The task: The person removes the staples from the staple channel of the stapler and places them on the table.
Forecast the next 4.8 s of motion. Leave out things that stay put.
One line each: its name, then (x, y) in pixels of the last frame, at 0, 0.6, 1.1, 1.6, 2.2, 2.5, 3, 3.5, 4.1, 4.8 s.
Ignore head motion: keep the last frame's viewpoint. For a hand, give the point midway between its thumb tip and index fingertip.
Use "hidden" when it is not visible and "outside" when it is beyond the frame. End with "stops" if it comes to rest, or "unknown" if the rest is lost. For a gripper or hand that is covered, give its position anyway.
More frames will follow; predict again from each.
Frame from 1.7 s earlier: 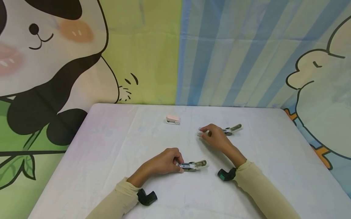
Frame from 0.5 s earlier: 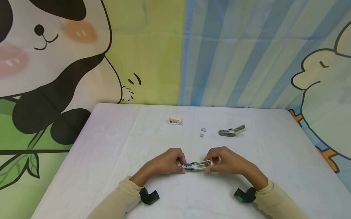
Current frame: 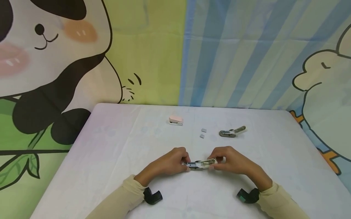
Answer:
white and olive mini stapler: (202, 164) (216, 150) (229, 145) (235, 144) (233, 143) stops
pink mini stapler: (175, 120) (175, 120) (175, 120) (175, 120) (175, 120) (175, 120) (177, 121) (176, 120) (177, 123) (181, 135)
left hand: (189, 169) (204, 154) (217, 147) (225, 145) (223, 143) (210, 135) (175, 116) (169, 120) (171, 124) (174, 136)
right hand: (208, 165) (223, 152) (237, 145) (243, 143) (244, 139) (244, 130) (215, 117) (184, 122) (178, 123) (182, 136)

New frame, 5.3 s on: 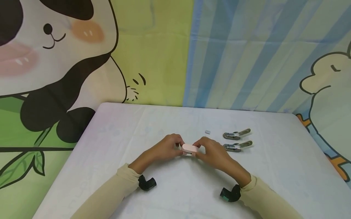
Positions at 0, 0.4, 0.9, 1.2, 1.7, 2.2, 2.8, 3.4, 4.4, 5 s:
pink mini stapler: (190, 150) (192, 164) (193, 172) (192, 173) (191, 173) (190, 173) (190, 173) (191, 174) (194, 176) (189, 176)
left hand: (183, 152) (186, 166) (187, 174) (186, 176) stops
right hand: (192, 152) (195, 166) (194, 174) (188, 175) (186, 175) (186, 175) (189, 174) (195, 174) (200, 174) (191, 179)

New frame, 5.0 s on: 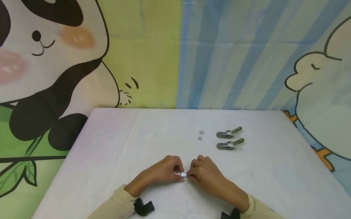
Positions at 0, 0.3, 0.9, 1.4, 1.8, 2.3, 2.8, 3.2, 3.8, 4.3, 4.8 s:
pink mini stapler: (185, 176) (185, 176) (185, 176) (185, 175) (187, 175) (194, 174) stops
small silver staple strip: (184, 175) (184, 174) (183, 174) (184, 173) (186, 172) (198, 149) (199, 146) stops
right hand: (187, 178) (187, 177) (184, 175) (184, 175) (185, 173) (197, 151) (200, 147) (198, 146) (199, 147) (196, 152) (202, 174)

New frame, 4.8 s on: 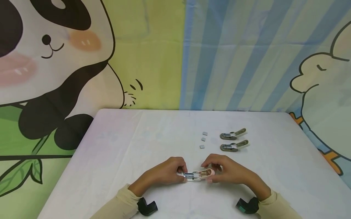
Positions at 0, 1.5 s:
pink mini stapler: (197, 175) (232, 161)
left hand: (184, 179) (220, 162)
right hand: (205, 175) (243, 159)

